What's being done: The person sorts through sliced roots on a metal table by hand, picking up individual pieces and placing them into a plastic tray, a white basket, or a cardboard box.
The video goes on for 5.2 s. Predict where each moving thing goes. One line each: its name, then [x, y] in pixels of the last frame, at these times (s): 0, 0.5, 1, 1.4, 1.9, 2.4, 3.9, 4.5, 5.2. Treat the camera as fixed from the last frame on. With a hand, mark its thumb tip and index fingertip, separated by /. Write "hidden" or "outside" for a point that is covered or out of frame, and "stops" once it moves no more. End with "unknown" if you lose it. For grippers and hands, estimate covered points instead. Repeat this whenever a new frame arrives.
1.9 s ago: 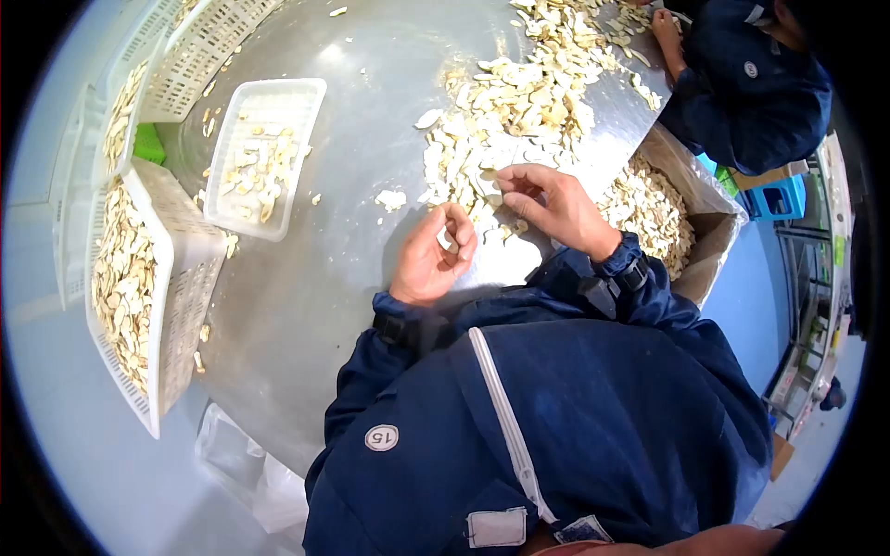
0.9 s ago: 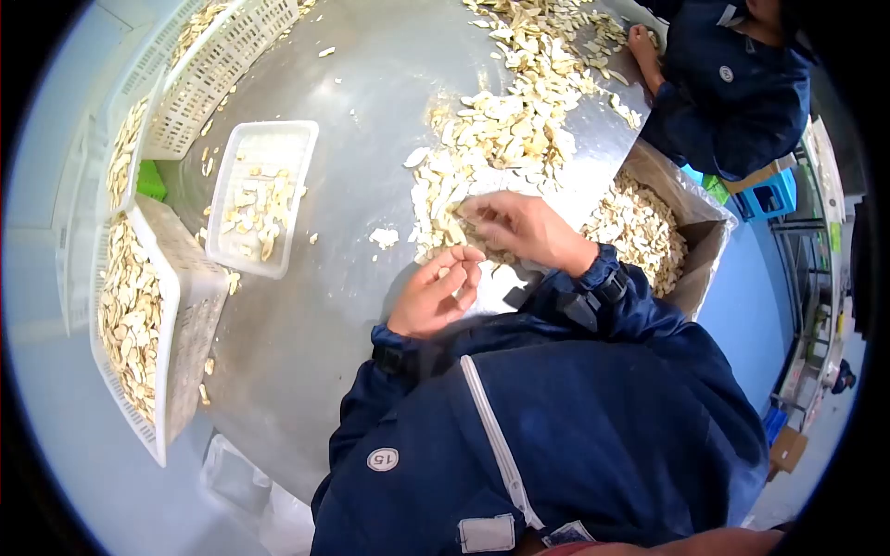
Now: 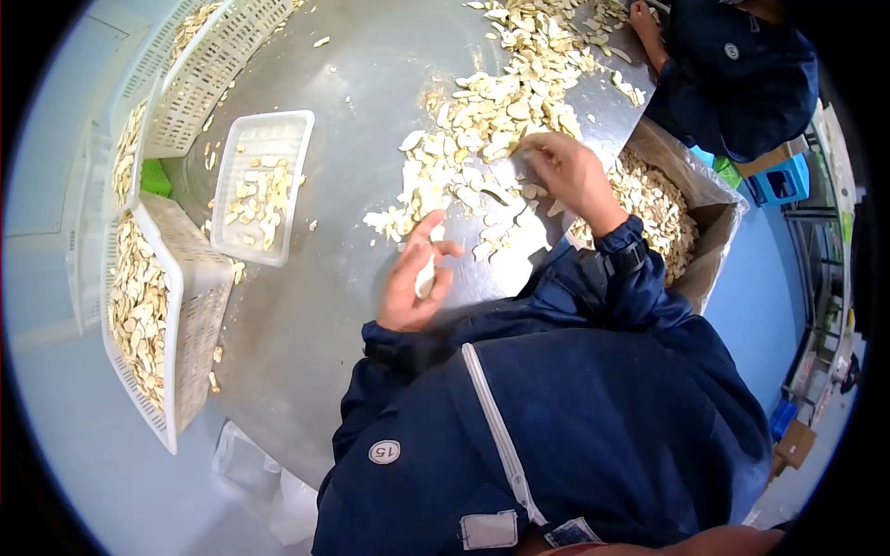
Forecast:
handful of pale root slices: [424, 278] [438, 278] [439, 273] stops
left hand: [423, 240]/[443, 219] [439, 246]/[466, 239] [439, 243]/[464, 244] [436, 245]/[460, 247] [437, 244]/[461, 248] [438, 242]/[462, 245] [432, 238]/[465, 245] [434, 239]/[461, 247] [435, 239]/[460, 254]
right hand: [534, 157]/[526, 143] [561, 138]/[557, 127] [526, 174]/[520, 164] [503, 233]/[492, 218] [490, 231]/[485, 218] [474, 224]/[477, 209] [528, 160]/[514, 141] [527, 160]/[515, 147] [506, 164]/[503, 166]

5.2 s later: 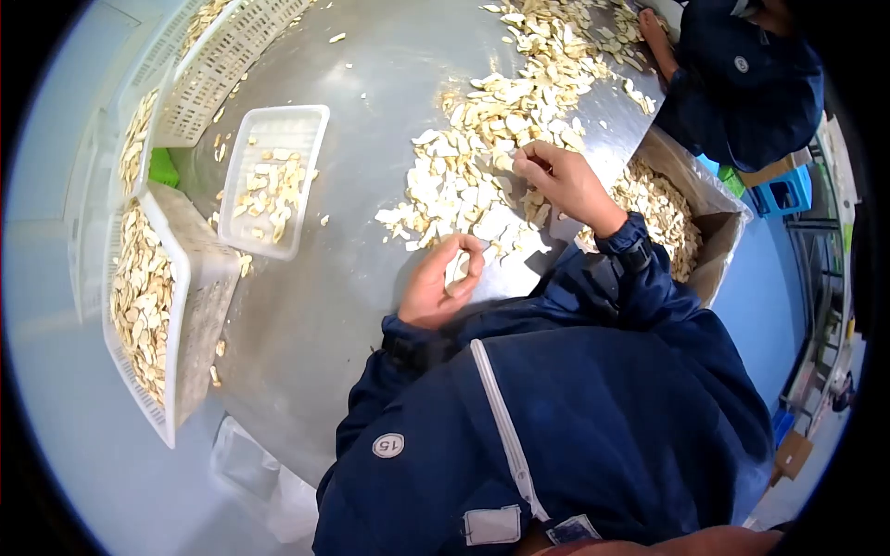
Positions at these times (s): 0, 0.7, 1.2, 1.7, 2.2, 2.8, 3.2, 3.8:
small cream root slice: hidden hidden hidden hidden [525, 160] [512, 185] hidden hidden
right hand: [522, 165]/[519, 168] [506, 240]/[503, 234] [541, 171]/[532, 153] [573, 163]/[566, 146] [552, 170]/[536, 156] [521, 190]/[511, 176] [559, 232]/[555, 224] [538, 178]/[541, 167]

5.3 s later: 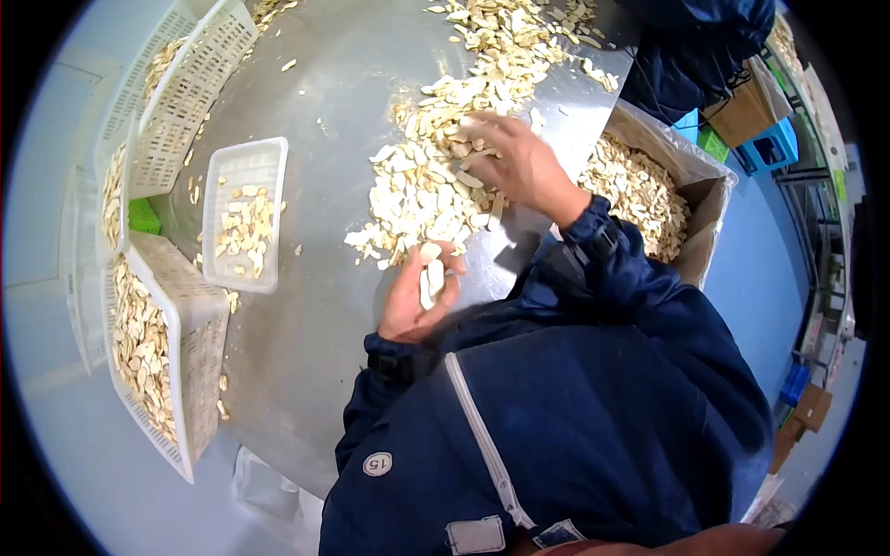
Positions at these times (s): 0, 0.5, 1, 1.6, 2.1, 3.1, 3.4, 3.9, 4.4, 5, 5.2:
left hand: [414, 247]/[449, 247] [425, 254]/[448, 258] [428, 258]/[444, 260] [428, 264]/[439, 270] [423, 257]/[435, 269] [417, 250]/[443, 261] stops
right hand: [473, 158]/[467, 130] [494, 158]/[483, 148] [493, 156]/[488, 150] [500, 153]/[497, 147] [466, 140]/[458, 128] [498, 175]/[484, 162] [500, 168]/[495, 158] [499, 174]/[488, 164] [501, 184]/[503, 172] [499, 171]/[496, 161] [523, 164]/[511, 151]

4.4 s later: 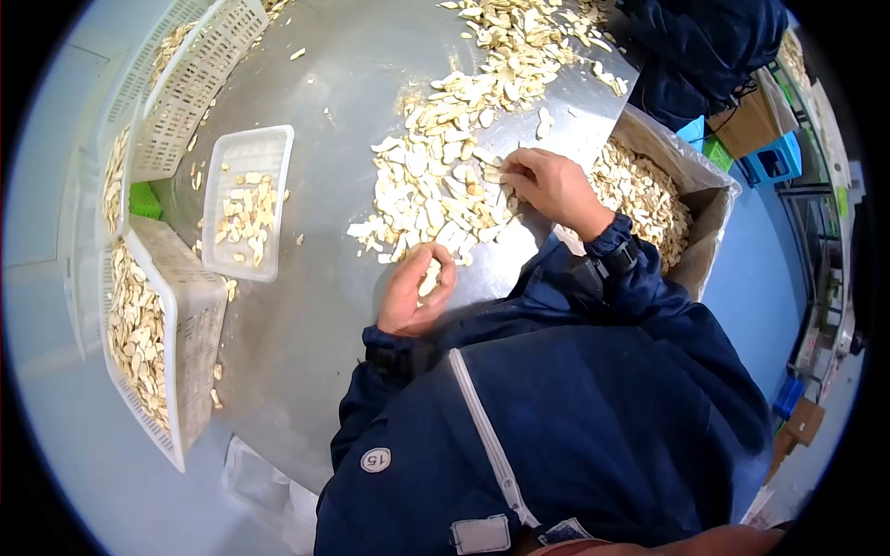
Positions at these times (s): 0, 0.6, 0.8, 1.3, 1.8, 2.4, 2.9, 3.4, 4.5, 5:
left hand: [422, 248]/[445, 260] [422, 249]/[446, 261] [425, 249]/[447, 262] [427, 251]/[446, 271] [428, 250]/[446, 269] [442, 251]/[457, 273] [437, 247]/[454, 269] [438, 248]/[457, 269] [429, 249]/[438, 259] [427, 247]/[442, 261]
right hand: [508, 181]/[510, 170] [507, 169]/[504, 158] [530, 162]/[519, 149] [509, 153]/[508, 147] [679, 68]/[694, 42] [515, 138]/[500, 121] [502, 124]/[496, 111] [495, 120]/[485, 106] [491, 170]/[482, 153] [510, 164]/[490, 144]

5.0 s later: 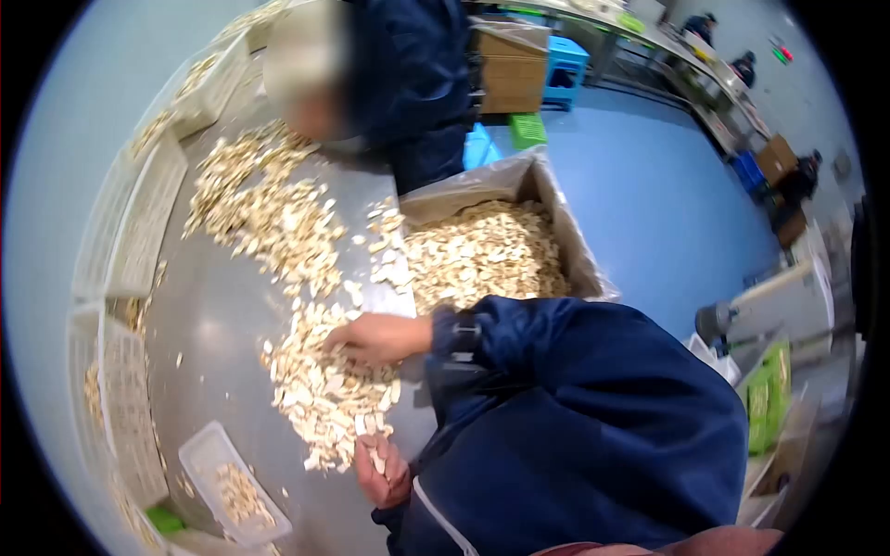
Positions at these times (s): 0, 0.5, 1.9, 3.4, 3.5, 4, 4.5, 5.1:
right hand: [347, 353]/[326, 350] [338, 364]/[314, 348] [336, 349]/[337, 339] [316, 394]/[298, 397] [314, 406]/[299, 411] [294, 330]/[279, 335] [312, 321]/[306, 313] [383, 397]/[360, 402]

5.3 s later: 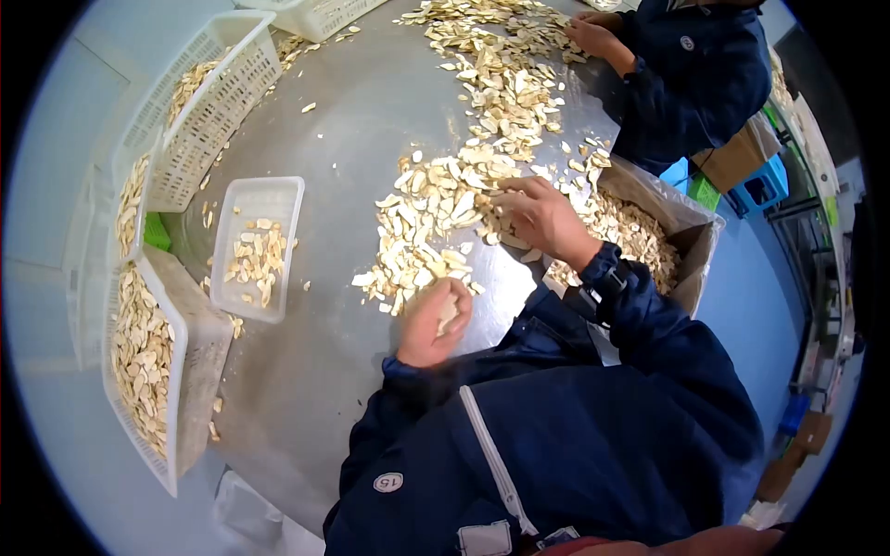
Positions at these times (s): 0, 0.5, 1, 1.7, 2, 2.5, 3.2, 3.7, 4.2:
handful of pale root slices: [446, 314] [449, 311] [450, 278] [460, 273] [461, 271] [454, 271] [457, 266] stops
long cream root slice: hidden hidden hidden hidden hidden hidden [462, 200] [473, 230] [475, 237]
left hand: [443, 281]/[459, 295] [451, 285]/[463, 302] [446, 249]/[461, 253] [460, 239]/[475, 248] [461, 240]/[474, 246] [452, 239]/[465, 243] [445, 232]/[463, 229] [461, 237]/[464, 226] [435, 229]/[472, 225]
right hand: [512, 219]/[495, 200] [515, 228]/[516, 190] [499, 295]/[489, 267] [451, 172]/[454, 165] [428, 181]/[415, 171] [423, 188]/[416, 176] [475, 199]/[471, 198] [485, 225]/[475, 227] [498, 227]/[491, 220]

